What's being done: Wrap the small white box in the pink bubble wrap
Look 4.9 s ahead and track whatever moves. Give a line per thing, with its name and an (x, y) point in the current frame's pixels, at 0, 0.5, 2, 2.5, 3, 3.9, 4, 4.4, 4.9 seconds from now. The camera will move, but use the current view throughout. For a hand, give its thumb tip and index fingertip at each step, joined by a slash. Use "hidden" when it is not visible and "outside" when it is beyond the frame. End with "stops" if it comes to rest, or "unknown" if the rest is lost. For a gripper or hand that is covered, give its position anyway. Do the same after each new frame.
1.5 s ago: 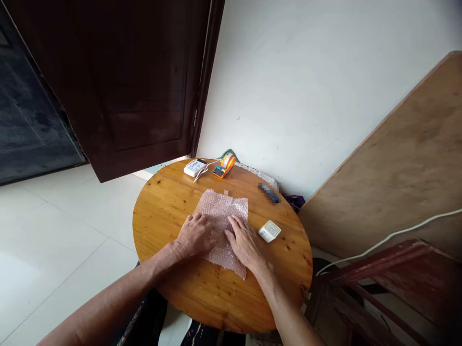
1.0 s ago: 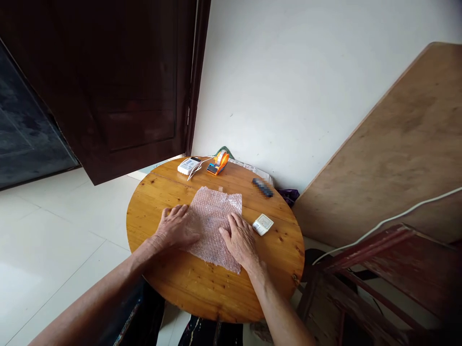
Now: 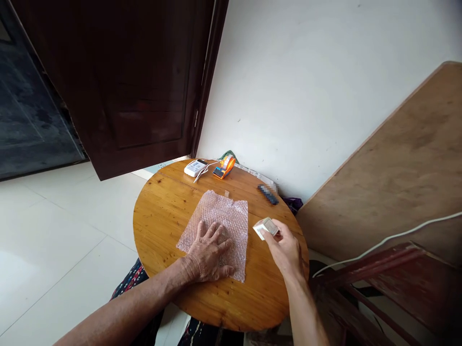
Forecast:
small white box: (265, 228) (224, 222) (221, 224) (221, 224) (221, 224) (221, 224) (221, 224) hidden hidden
pink bubble wrap sheet: (218, 232) (218, 232) (220, 233) (227, 219) (224, 217) (219, 221) (219, 221) (216, 218) (215, 217)
left hand: (236, 272)/(233, 241) (208, 248)/(213, 233) (197, 250)/(198, 254) (219, 214)/(217, 208) (215, 221)/(214, 219) (217, 222)/(215, 220) (216, 222)/(216, 220) (216, 221)/(218, 220) (200, 219)/(197, 218)
right hand: (263, 228)/(267, 219) (223, 228)/(225, 213) (228, 229)/(231, 211) (231, 224)/(234, 230) (229, 223)/(229, 227) (227, 224)/(231, 228) (227, 224)/(231, 225) (224, 226)/(219, 225) (222, 227)/(213, 224)

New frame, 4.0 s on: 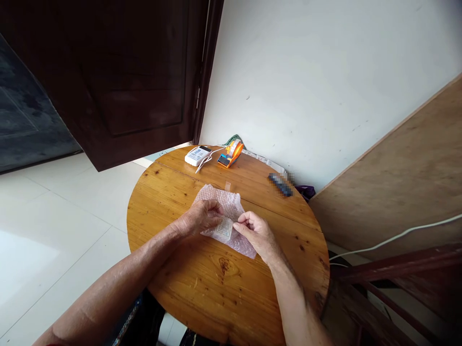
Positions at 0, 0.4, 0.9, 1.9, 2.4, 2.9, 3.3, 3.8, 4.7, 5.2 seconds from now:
pink bubble wrap sheet: (224, 220) (221, 217) (219, 214) (219, 214) (227, 219) (236, 220) (237, 222) (236, 222) (233, 215) (229, 213)
left hand: (221, 221)/(221, 218) (221, 219)/(223, 217) (202, 215)/(200, 214) (202, 215)/(198, 213) (212, 215)/(204, 214) (224, 228)/(227, 231) (223, 230)/(226, 230) (226, 232)/(228, 231) (227, 235)/(236, 223) (228, 239)/(235, 215)
right hand: (234, 223)/(238, 223) (230, 226)/(225, 225) (228, 226)/(217, 222) (228, 225)/(216, 227) (227, 224)/(214, 227) (231, 224)/(225, 217) (251, 237)/(252, 228) (238, 228)/(248, 212) (235, 219)/(240, 216) (238, 220)/(240, 211)

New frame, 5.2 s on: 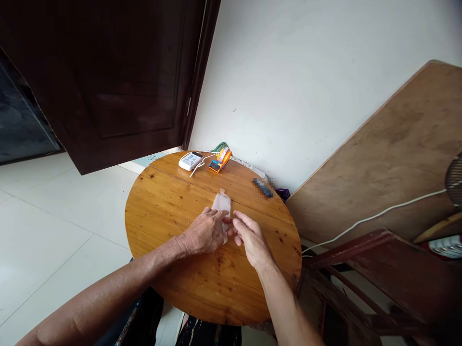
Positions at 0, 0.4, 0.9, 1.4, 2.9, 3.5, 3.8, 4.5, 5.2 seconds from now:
pink bubble wrap sheet: (222, 212) (221, 212) (222, 212) (221, 216) (223, 211) (224, 224) (220, 232) stops
left hand: (222, 235)/(227, 215) (227, 229)/(224, 217) (217, 229)/(223, 215) (215, 234)/(224, 215) (220, 236)/(227, 227) (218, 230)/(218, 220) (219, 234)/(221, 217) (223, 232)/(213, 231) (217, 232)/(212, 204)
right hand: (231, 218)/(231, 210) (229, 231)/(228, 210) (229, 234)/(227, 207) (233, 222)/(234, 209) (221, 201)/(224, 201) (227, 223)/(225, 224) (226, 237)/(219, 233) (224, 221)/(223, 222) (222, 219)/(219, 210)

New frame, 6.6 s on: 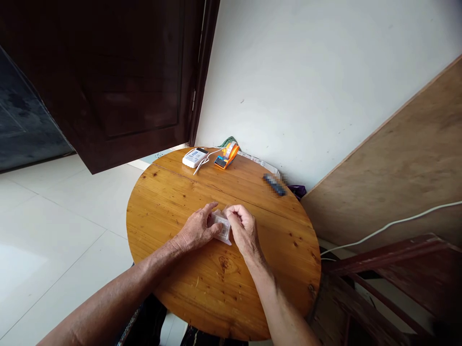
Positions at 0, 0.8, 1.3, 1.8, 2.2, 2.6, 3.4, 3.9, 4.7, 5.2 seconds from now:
left hand: (218, 225)/(217, 204) (214, 221)/(217, 208) (214, 219)/(218, 208) (216, 215)/(216, 207) (217, 218)/(216, 203) (216, 219)/(216, 202) (216, 213)/(214, 204) (211, 217)/(212, 208) (216, 218)/(216, 212) (216, 217)/(216, 213)
right hand: (229, 211)/(227, 216) (228, 219)/(220, 219) (227, 217)/(217, 217) (224, 223)/(219, 224) (225, 223)/(220, 225) (233, 217)/(227, 218) (237, 215)/(231, 213) (227, 217)/(226, 205) (223, 200)/(226, 192) (225, 204)/(223, 198)

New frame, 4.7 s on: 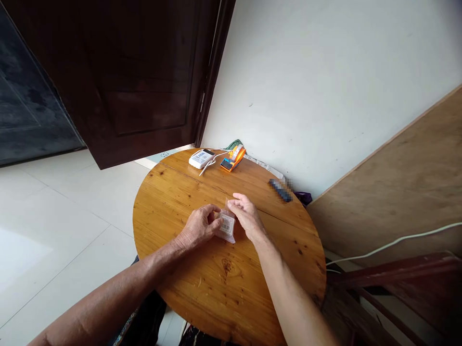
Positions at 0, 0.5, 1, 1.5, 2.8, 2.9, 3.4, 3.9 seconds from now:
left hand: (221, 220)/(221, 214) (221, 219)/(221, 215) (218, 219)/(222, 213) (218, 220)/(226, 217) (215, 220)/(224, 216) (215, 220)/(224, 216) (214, 219)/(223, 217) (213, 211)/(214, 209)
right hand: (229, 203)/(232, 194) (231, 207)/(229, 200) (230, 222)/(222, 218) (232, 229)/(221, 222) (242, 225)/(234, 215) (240, 226)/(232, 215) (235, 231)/(222, 222) (242, 225)/(236, 219)

